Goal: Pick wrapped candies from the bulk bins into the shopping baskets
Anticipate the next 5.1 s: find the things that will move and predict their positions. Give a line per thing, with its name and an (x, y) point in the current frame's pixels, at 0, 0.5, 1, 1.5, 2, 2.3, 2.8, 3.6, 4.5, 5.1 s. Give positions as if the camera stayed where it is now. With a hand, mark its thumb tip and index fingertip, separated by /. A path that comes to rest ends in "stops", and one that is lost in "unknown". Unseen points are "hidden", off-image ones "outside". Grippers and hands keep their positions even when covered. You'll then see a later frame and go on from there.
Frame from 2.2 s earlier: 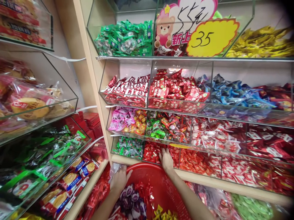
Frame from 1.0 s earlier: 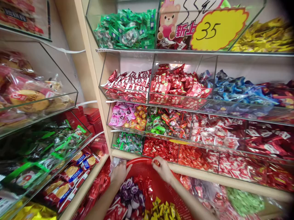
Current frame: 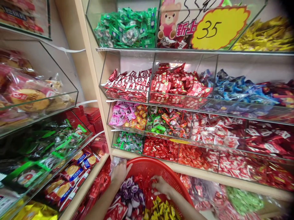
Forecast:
handful of red wrapped candies: hidden hidden hidden hidden hidden hidden hidden (166, 151) (165, 148) (150, 173)
right hand: (152, 186)/(151, 180) (152, 185)/(151, 183) (146, 174)/(146, 178) (160, 154)/(162, 151) (161, 156)/(164, 152) (163, 156)/(164, 151) (163, 155)/(164, 150) (166, 156)/(163, 152) (163, 148)/(164, 147) (147, 171)/(149, 169)

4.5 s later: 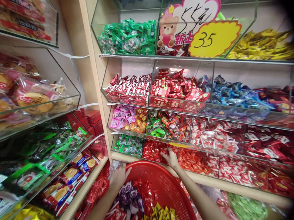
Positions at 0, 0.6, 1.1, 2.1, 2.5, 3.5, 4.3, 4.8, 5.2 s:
handful of red wrapped candies: (165, 152) (149, 177) (145, 182) (143, 185) hidden hidden hidden hidden hidden
right hand: (162, 152)/(164, 150) (146, 175)/(148, 173) (142, 178)/(144, 180) (142, 182)/(143, 176) (150, 169)/(148, 164) unknown

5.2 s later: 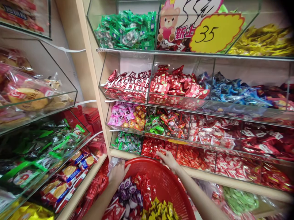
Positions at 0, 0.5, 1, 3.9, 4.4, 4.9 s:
red plastic basket: (147, 191) (147, 192) (147, 191) (146, 186) (147, 176) (146, 176)
handful of red wrapped candies: (161, 154) (147, 179) (146, 183) hidden hidden hidden
right hand: (157, 152)/(157, 154) (143, 175)/(144, 179) (145, 173)/(146, 173) (157, 160)/(149, 158) unknown

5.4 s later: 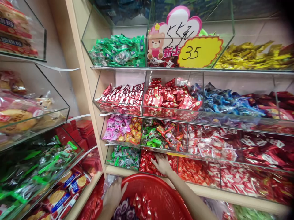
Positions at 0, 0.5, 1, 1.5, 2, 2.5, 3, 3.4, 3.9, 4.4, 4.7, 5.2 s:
red plastic basket: (147, 200) (148, 205) (148, 206) (148, 206) (148, 208) (147, 215) (147, 215) (147, 215) (147, 212) stops
handful of red wrapped candies: hidden hidden hidden (164, 163) (165, 164) (145, 200) (141, 200) (140, 201) hidden hidden hidden hidden
right hand: (153, 159)/(153, 154) (160, 161)/(161, 153) (163, 173)/(162, 158) (163, 167)/(160, 161) (164, 161)/(162, 159) (139, 198)/(142, 203) (138, 191)/(141, 193) (138, 202)/(138, 196) (153, 168)/(157, 158) (158, 167)/(160, 156) (158, 167)/(159, 157) (163, 161)/(164, 158)

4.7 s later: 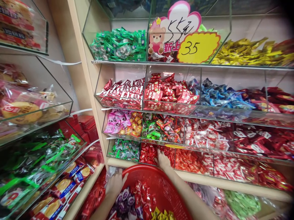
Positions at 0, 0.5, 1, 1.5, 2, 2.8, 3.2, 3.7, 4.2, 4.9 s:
red plastic basket: (146, 196) (146, 196) (147, 198) (146, 203) (147, 204) stops
handful of red wrapped candies: (159, 156) (164, 154) (166, 153) (144, 183) (145, 183) (141, 181) (142, 180) (147, 188) (145, 191) (145, 192)
right hand: (157, 158)/(158, 149) (162, 153)/(162, 150) (163, 151)/(165, 150) (139, 183)/(140, 180) (141, 183)/(143, 179) (137, 180)/(139, 176) (138, 179)/(141, 175) (145, 184)/(145, 183) (144, 190)/(142, 191) (148, 182)/(148, 188)

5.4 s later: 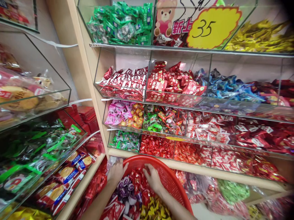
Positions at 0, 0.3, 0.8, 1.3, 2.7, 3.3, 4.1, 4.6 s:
red plastic basket: (146, 189) (145, 188) (145, 188) (146, 186) (145, 183) (146, 190) stops
handful of red wrapped candies: hidden hidden hidden (162, 147) (162, 142) (153, 171) (146, 180) (146, 184)
right hand: (145, 168)/(144, 165) (160, 148)/(160, 145) (158, 150)/(163, 147) (157, 148)/(160, 145) (163, 136)/(161, 137) (154, 161)/(149, 162) (146, 178)/(148, 183) (145, 183)/(146, 180)

